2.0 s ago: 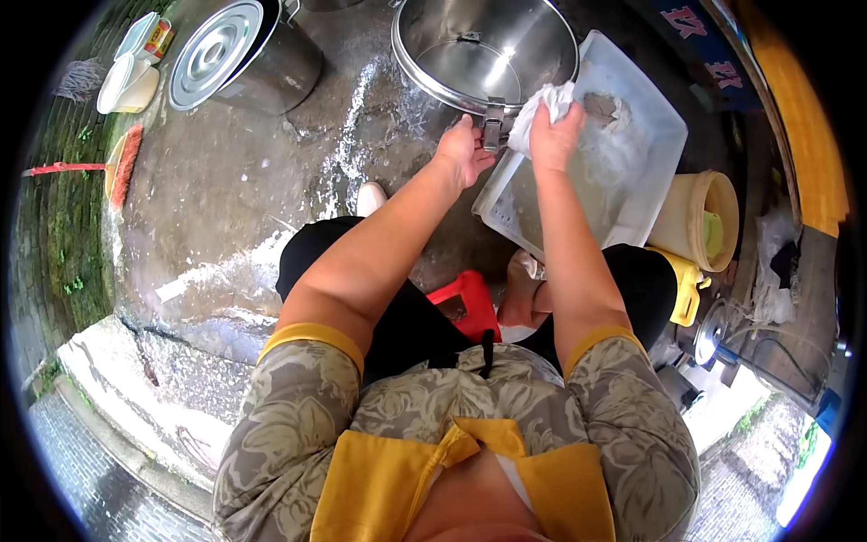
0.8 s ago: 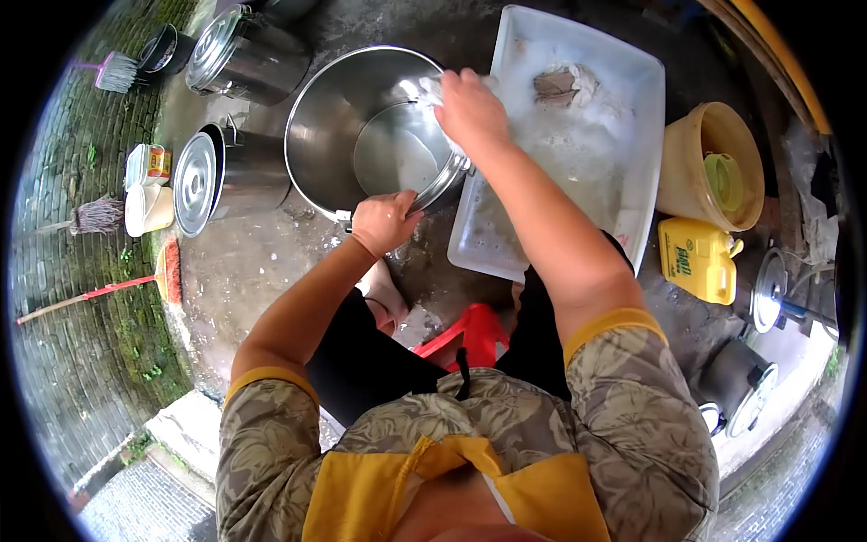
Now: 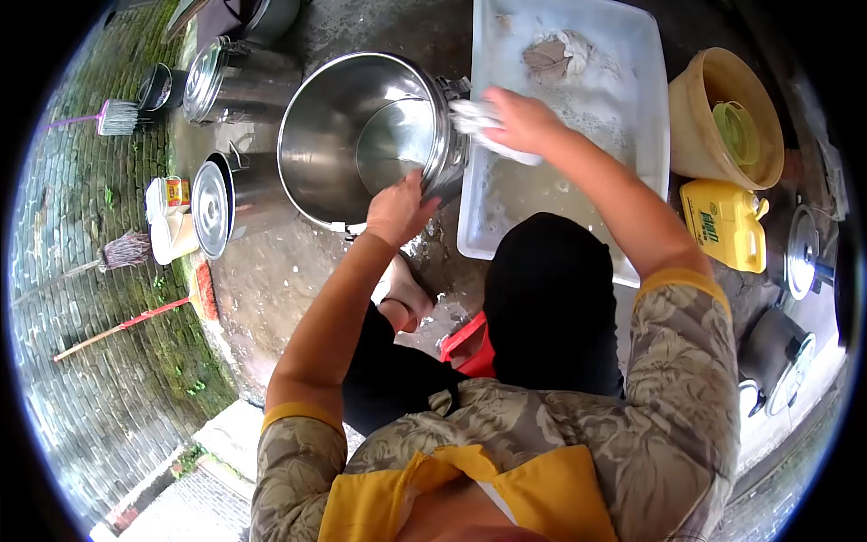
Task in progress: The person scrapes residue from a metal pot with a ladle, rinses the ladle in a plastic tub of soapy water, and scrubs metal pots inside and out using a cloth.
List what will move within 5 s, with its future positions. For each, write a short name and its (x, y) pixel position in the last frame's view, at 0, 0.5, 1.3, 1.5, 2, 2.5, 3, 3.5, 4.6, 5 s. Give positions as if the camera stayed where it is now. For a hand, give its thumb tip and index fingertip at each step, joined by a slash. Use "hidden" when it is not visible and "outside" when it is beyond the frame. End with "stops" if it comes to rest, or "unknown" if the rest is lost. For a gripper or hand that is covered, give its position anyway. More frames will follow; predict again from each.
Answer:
large steel pot with latches: (371, 142) (385, 134) (376, 136) (377, 137) (378, 135) (378, 144) (362, 155) (347, 154) (342, 213) (336, 202)
white cleaning cloth: (485, 125) (580, 165) (456, 132) (451, 100) (509, 116) (422, 70) (567, 185) (574, 186) (443, 234) (437, 154)
left hand: (432, 199)/(417, 175) (454, 157)/(428, 157) (447, 165)/(424, 147) (444, 160)/(422, 147) (438, 166)/(416, 156) (422, 213)/(415, 192) (309, 205)/(307, 212) (260, 175)/(256, 177) (305, 193)/(277, 157) (305, 186)/(277, 149)
right hand: (489, 131)/(492, 101) (583, 144)/(576, 144) (454, 141)/(459, 113) (449, 127)/(460, 104) (504, 124)/(509, 102) (429, 83)/(424, 68) (565, 217)/(551, 194) (571, 210)/(558, 177) (426, 224)/(422, 213) (416, 191)/(417, 179)

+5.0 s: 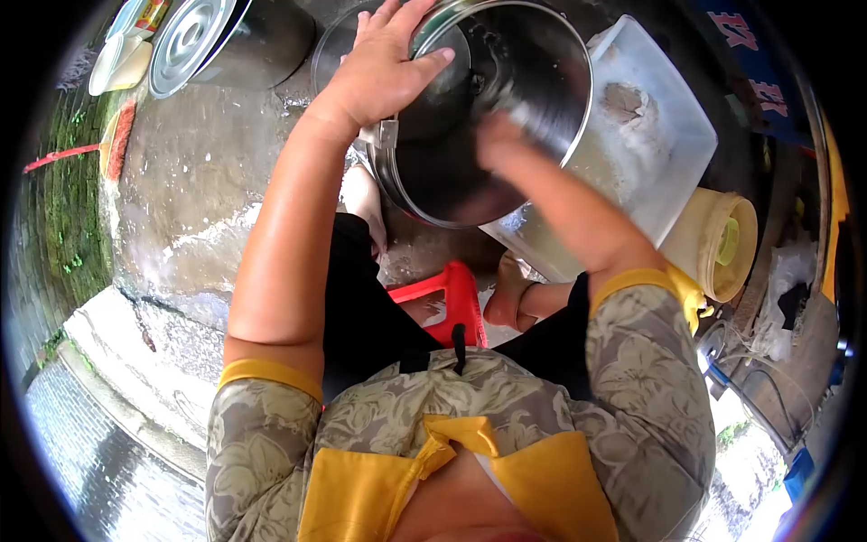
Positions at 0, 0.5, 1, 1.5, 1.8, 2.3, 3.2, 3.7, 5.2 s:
large steel pot with latches: (461, 108) (478, 105) (493, 106) (481, 100) (477, 91) (462, 79) (467, 83) (490, 95) (442, 93)
white cleaning cloth: (507, 115) (473, 60) (452, 104) (427, 160) (467, 102) (452, 63) (580, 148) (628, 194) (628, 194)
left hand: (436, 61)/outside (447, 70)/(453, 3) (455, 65)/(451, 4) (430, 29)/outside (428, 31)/outside (435, 23)/outside (470, 22)/outside (499, 34)/outside (480, 23)/outside
right hand: (466, 136)/(467, 123) (439, 75)/(440, 66) (428, 11)/(404, 13) (422, 160)/(417, 139) (437, 132)/(437, 118) (425, 86)/(424, 73) (424, 115)/(412, 94) (607, 194)/(610, 160) (621, 84)/(640, 96)

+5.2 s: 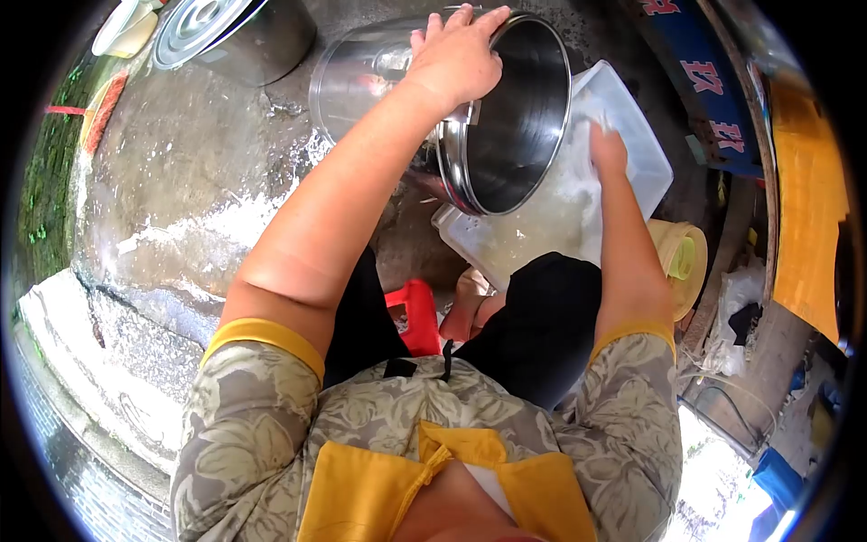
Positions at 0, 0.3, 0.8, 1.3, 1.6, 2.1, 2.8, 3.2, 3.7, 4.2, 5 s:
large steel pot with latches: (444, 108) (442, 99) (491, 74) (526, 63) (601, 124) (631, 249) (615, 250) (557, 174) (469, 91) (481, 83) (513, 96)
left hand: (490, 54)/(492, 3) (474, 25)/outside (335, 56)/(340, 76) outside/(338, 5) outside (618, 58)/(613, 56) (544, 61)/(540, 63) (382, 43)/(358, 37) (333, 125)/(330, 135) (300, 70)/(317, 62) (424, 17)/(404, 36)
right hand: (591, 122)/(606, 134) (579, 174)/(595, 157) (512, 116)/(530, 120) (567, 82)/(572, 103) (656, 162)/(632, 169) (656, 236)/(630, 238) (666, 230)/(650, 227) (617, 184)/(621, 160) (469, 113)/(485, 81) (417, 120)/(421, 90) (423, 55)/(431, 60)

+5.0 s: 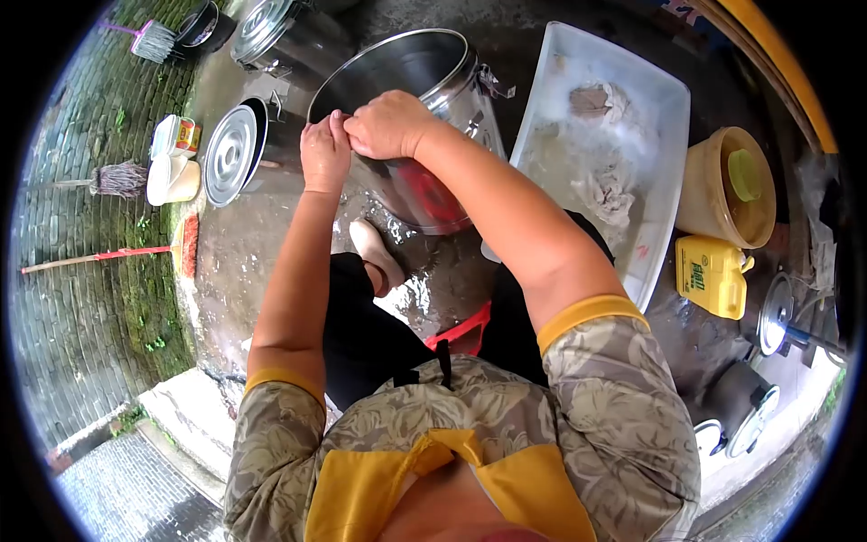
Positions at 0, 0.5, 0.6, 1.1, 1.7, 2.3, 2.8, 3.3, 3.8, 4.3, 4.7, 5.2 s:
large steel pot with latches: (413, 129) (419, 132) (418, 138) (423, 122) (458, 114) (494, 88) (437, 115) (414, 119) (417, 123) (420, 118) (426, 120) (417, 115)
white cleaning cloth: (608, 194) (608, 194) (608, 194) (604, 194) (599, 193) (558, 105) (445, 78) (463, 141) (459, 154) (476, 128) (506, 128) (484, 126)
left hand: (338, 113)/(343, 128) (361, 213)/(351, 186) (363, 219)/(353, 203) (408, 207)/(384, 168) (473, 166)/(447, 153) (542, 74)/(568, 85) (460, 182)/(441, 166) (463, 178)/(435, 171) (451, 176)/(438, 167) (452, 182)/(438, 168) (454, 177)/(439, 161) (458, 178)/(440, 159)
right hand: (351, 139)/(365, 135) (361, 209)/(366, 201) (369, 222)/(371, 216) (478, 108)/(470, 94) (604, 196)/(607, 195) (592, 109)/(585, 78) (460, 69)/(457, 54) (470, 138)/(477, 123) (459, 152)/(479, 139) (472, 125)/(483, 119) (508, 132)/(511, 112) (483, 139)/(489, 114)

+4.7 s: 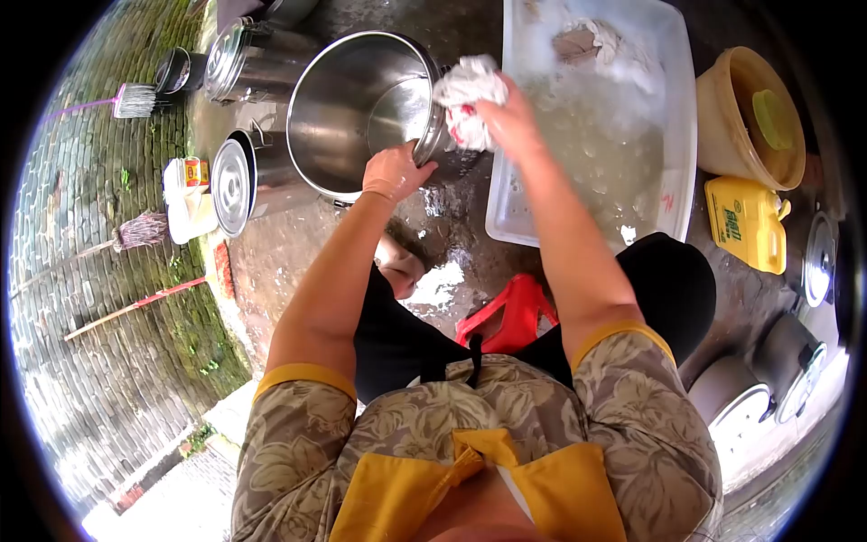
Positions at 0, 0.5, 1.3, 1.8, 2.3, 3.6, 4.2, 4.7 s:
large steel pot with latches: (377, 119) (366, 117) (380, 115) (377, 116) (373, 123) (288, 177) (295, 138) (347, 123)
white cleaning cloth: (469, 100) (447, 104) (455, 65) (441, 95) (431, 152) (291, 119) (403, 142) (402, 82)
left hand: (432, 165)/(414, 151) (436, 165)/(415, 148) (434, 164)/(416, 146) (433, 165)/(414, 146) (423, 166)/(415, 157) (276, 160)/(297, 169) (302, 105)/(299, 137) (285, 125)/(280, 153)
right hand: (471, 104)/(472, 81) (449, 118)/(449, 90) (467, 104)/(471, 81) (446, 84)/(455, 58) (433, 166)/(445, 144) (270, 111)/(297, 102) (391, 130)/(393, 100) (397, 65)/(415, 63)

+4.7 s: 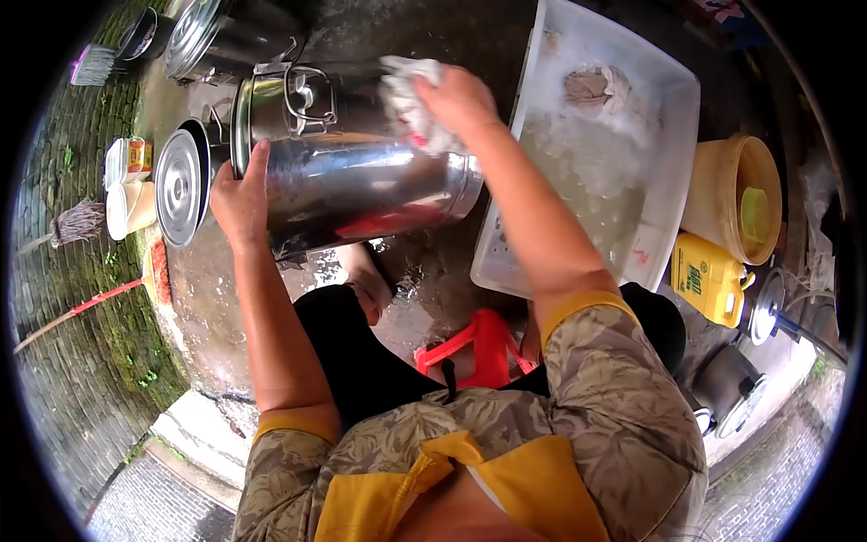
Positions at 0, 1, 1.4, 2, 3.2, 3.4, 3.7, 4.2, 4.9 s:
large steel pot with latches: (355, 156) (344, 154) (325, 154) (307, 160) (319, 183) (326, 182) (329, 177) (305, 182) (304, 187)
white cleaning cloth: (415, 103) (546, 136) (358, 112) (410, 153) (280, 158) (419, 138) (444, 115) (268, 136) (324, 148)
left hand: (267, 139)/(252, 173) (270, 108)/(293, 109) (284, 88)/(309, 86) (286, 101)/(302, 92) (242, 150)/(261, 153) (240, 154)/(254, 168) (248, 138)/(267, 146) (211, 132)/(280, 105) (229, 111)/(304, 99)
right hand: (417, 82)/(432, 82) (561, 131)/(542, 118) (346, 100)/(360, 72) (396, 164)/(397, 148) (291, 187)/(286, 174) (413, 129)/(424, 116) (426, 88)/(438, 77) (269, 164)/(262, 143) (321, 167)/(300, 126)

